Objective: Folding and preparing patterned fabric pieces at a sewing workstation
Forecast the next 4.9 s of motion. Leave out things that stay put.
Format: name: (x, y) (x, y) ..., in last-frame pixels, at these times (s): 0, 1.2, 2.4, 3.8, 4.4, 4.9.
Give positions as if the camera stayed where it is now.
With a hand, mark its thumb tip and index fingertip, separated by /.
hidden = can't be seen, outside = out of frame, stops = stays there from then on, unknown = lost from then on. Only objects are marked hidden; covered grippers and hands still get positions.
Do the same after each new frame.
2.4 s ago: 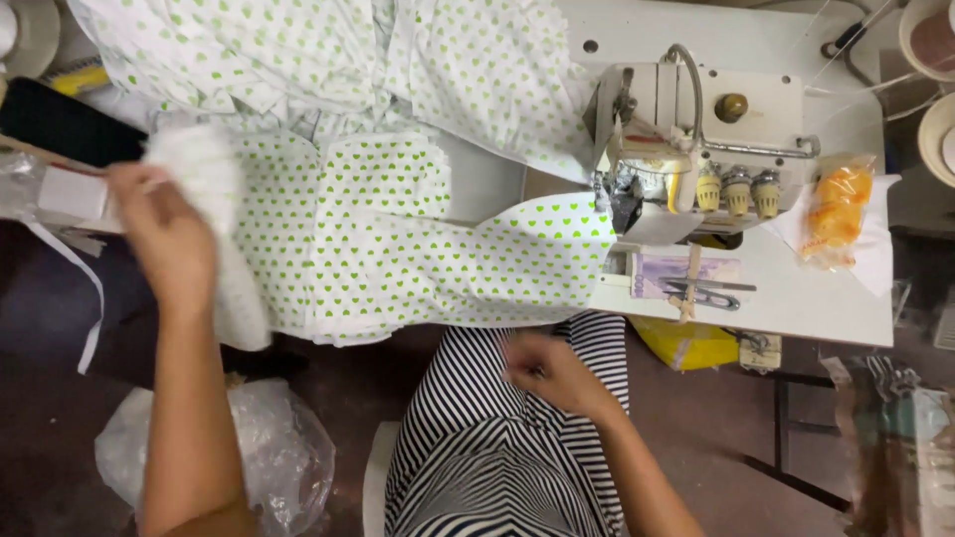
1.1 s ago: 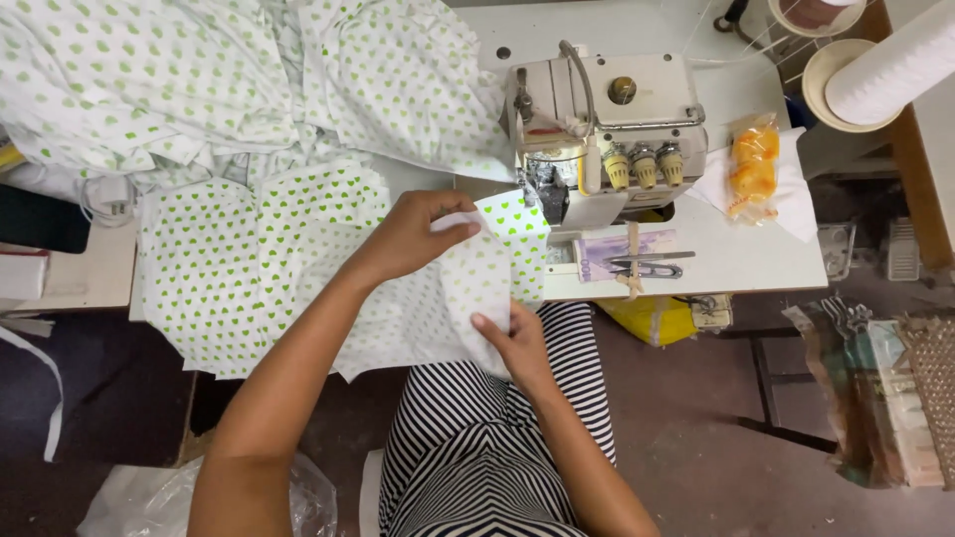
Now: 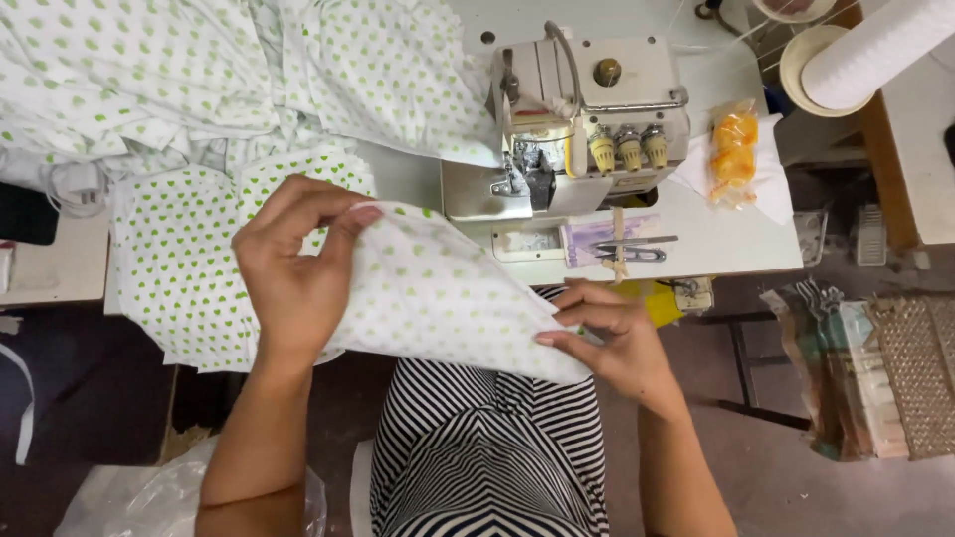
white fabric piece with green hearts: (440, 298) (414, 252) (391, 200) (377, 74) stops
white fabric piece with green hearts: hidden hidden hidden (259, 263) (246, 259) (397, 270)
left hand: (366, 207)/(369, 216) (499, 186)/(497, 183) (506, 214)/(490, 161) (316, 166)/(308, 154) (225, 179)/(225, 179) (483, 201)/(489, 185)
right hand: (544, 340)/(544, 323) (510, 248)/(522, 235) (517, 266)/(516, 271) (481, 343)/(486, 353) (287, 284)/(287, 277) (478, 309)/(477, 299)

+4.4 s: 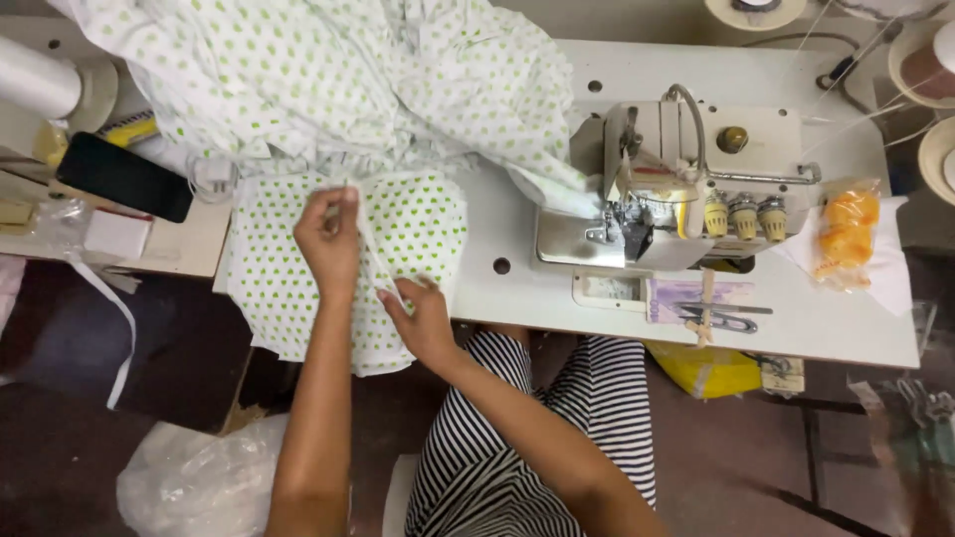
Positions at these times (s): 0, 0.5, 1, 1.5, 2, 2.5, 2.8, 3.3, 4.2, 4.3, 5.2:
white fabric piece with green hearts: (366, 268) (508, 303) (536, 294) (648, 257) (648, 257) (648, 257) (648, 257) (648, 257) hidden hidden hidden
white fabric piece with green hearts: hidden hidden (350, 262) (340, 264) (299, 273) (460, 325) (532, 349) (552, 319) (576, 344) (585, 349) (557, 338)
left hand: (357, 195)/(358, 195) (584, 247)/(592, 232) (504, 220)/(495, 194) (439, 210)/(428, 208) (312, 257)/(308, 241) (332, 232)/(333, 219) (568, 308)/(581, 245) (582, 255)/(573, 246) (506, 275)/(513, 268) (491, 259)/(490, 248) (486, 220)/(490, 224)
right hand: (385, 295)/(386, 288) (558, 350)/(556, 339) (573, 383)/(576, 374) (451, 320)/(452, 307) (408, 312)/(426, 237) (591, 319)/(595, 316) (586, 290)/(572, 297) (559, 351)/(558, 341) (638, 385)/(638, 370) (655, 380)/(653, 363) (646, 441)/(683, 437)

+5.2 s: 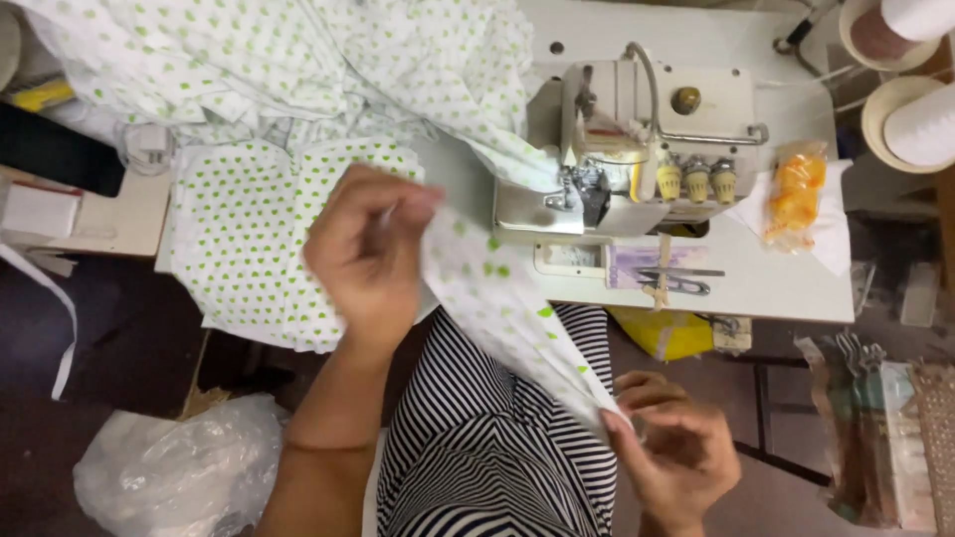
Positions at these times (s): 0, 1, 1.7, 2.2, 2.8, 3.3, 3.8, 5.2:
white fabric piece with green hearts: (507, 316) (517, 270) (459, 229) (459, 205) (456, 153) (471, 114) (472, 85) (459, 97)
white fabric piece with green hearts: hidden hidden hidden hidden hidden hidden (327, 243) (503, 284)
left hand: (437, 197)/(440, 201) (543, 190)/(551, 176) (560, 248)/(555, 200) (559, 198)/(554, 159) (543, 131)/(532, 94) (412, 106)/(409, 86) (421, 43)/outside (545, 224)/(547, 192)
right hand: (604, 413)/(638, 407) (568, 276)/(568, 278) (557, 294)/(557, 304) (562, 254)/(564, 265) (571, 219)/(579, 259) (572, 246)/(574, 278) (568, 246)/(568, 278) (528, 327)/(526, 323)

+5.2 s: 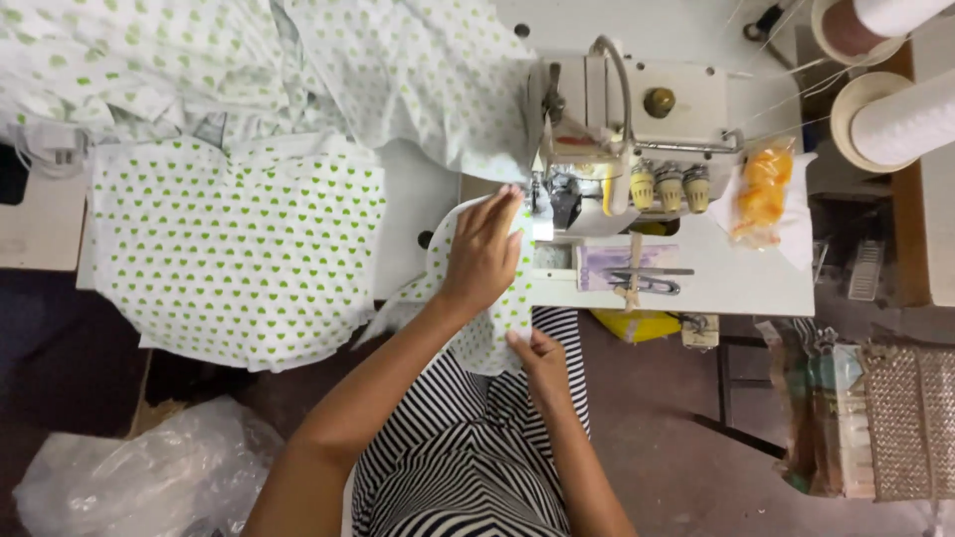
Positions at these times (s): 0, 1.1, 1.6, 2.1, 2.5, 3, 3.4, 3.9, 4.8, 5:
white fabric piece with green hearts: (477, 298) (507, 281) (507, 281) (507, 281) (507, 281) (544, 243) hidden hidden hidden hidden
white fabric piece with green hearts: (239, 251) (171, 342) (295, 422) (435, 332) (465, 354) (483, 322) (493, 403) (462, 405) (428, 282) (442, 278)
left hand: (521, 232)/(523, 199) (155, 275)/(149, 270) (194, 316)/(192, 291) (488, 304)/(494, 253) (483, 249)/(476, 250) (531, 221)/(516, 215) (428, 347)/(432, 355) (373, 318)/(376, 311) (521, 217)/(518, 214) (554, 266)/(563, 255)
right hand: (505, 335)/(502, 328) (469, 391)/(467, 377) (445, 398)/(452, 379) (488, 303)/(492, 271) (491, 386)/(491, 368) (533, 299)/(541, 294) (552, 409)/(550, 397) (602, 394)/(608, 392) (521, 278)/(530, 269) (539, 285)/(537, 285)

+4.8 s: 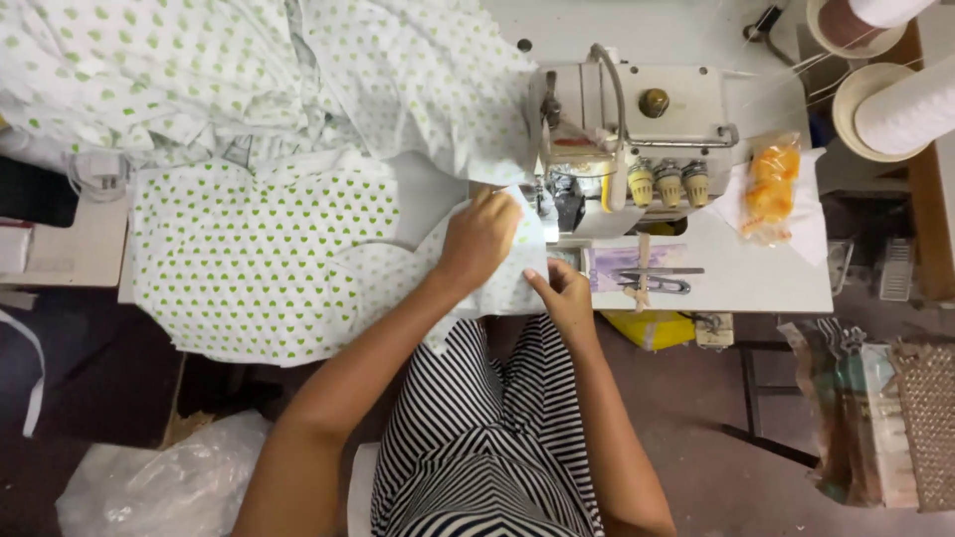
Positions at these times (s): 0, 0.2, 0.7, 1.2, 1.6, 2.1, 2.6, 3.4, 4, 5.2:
white fabric piece with green hearts: (433, 276) (445, 276) (468, 274) (494, 242) (430, 218) (431, 188) (456, 180) (423, 89) stops
white fabric piece with green hearts: hidden hidden hidden hidden hidden hidden (254, 253) (271, 267) (292, 283) (486, 266)
left hand: (521, 214)/(518, 211) (554, 259)/(562, 248) (555, 236)/(556, 211) (501, 209)/(473, 167) (509, 243)/(509, 190) (522, 157)/(511, 116) (435, 181)/(419, 185) (383, 181)/(376, 179) (286, 165)/(292, 172) (368, 175)/(371, 184)
right hand: (525, 273)/(535, 265) (544, 281)/(542, 282) (570, 272)/(568, 268) (541, 247)/(539, 250) (535, 288)/(533, 290) (546, 236)/(551, 261) (580, 296)/(587, 325) (495, 324)/(502, 347) (324, 317)/(333, 321) (522, 351)/(520, 344)

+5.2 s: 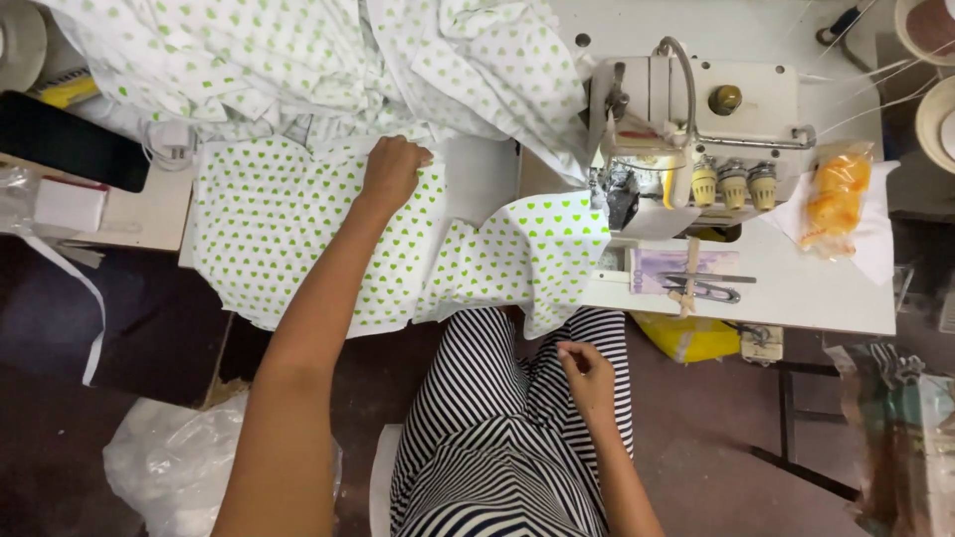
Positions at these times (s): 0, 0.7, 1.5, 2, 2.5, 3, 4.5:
white fabric piece with green hearts: (530, 261) (530, 261) (530, 261) (608, 237) hidden hidden hidden
white fabric piece with green hearts: (306, 231) (412, 366) (499, 294) (542, 328) (529, 313) (528, 334) (544, 269)
left hand: (419, 165)/(422, 173) (410, 300)/(441, 300) (573, 257)/(569, 240) (597, 213)/(584, 205) (557, 240)/(556, 241) (440, 257)/(438, 251) (570, 191)/(576, 176)
right hand: (560, 350)/(558, 343) (423, 369)/(405, 335) (549, 285)/(554, 262) (574, 326)/(578, 323) (568, 334)/(568, 338) (646, 375)/(646, 369) (589, 285)/(587, 288)

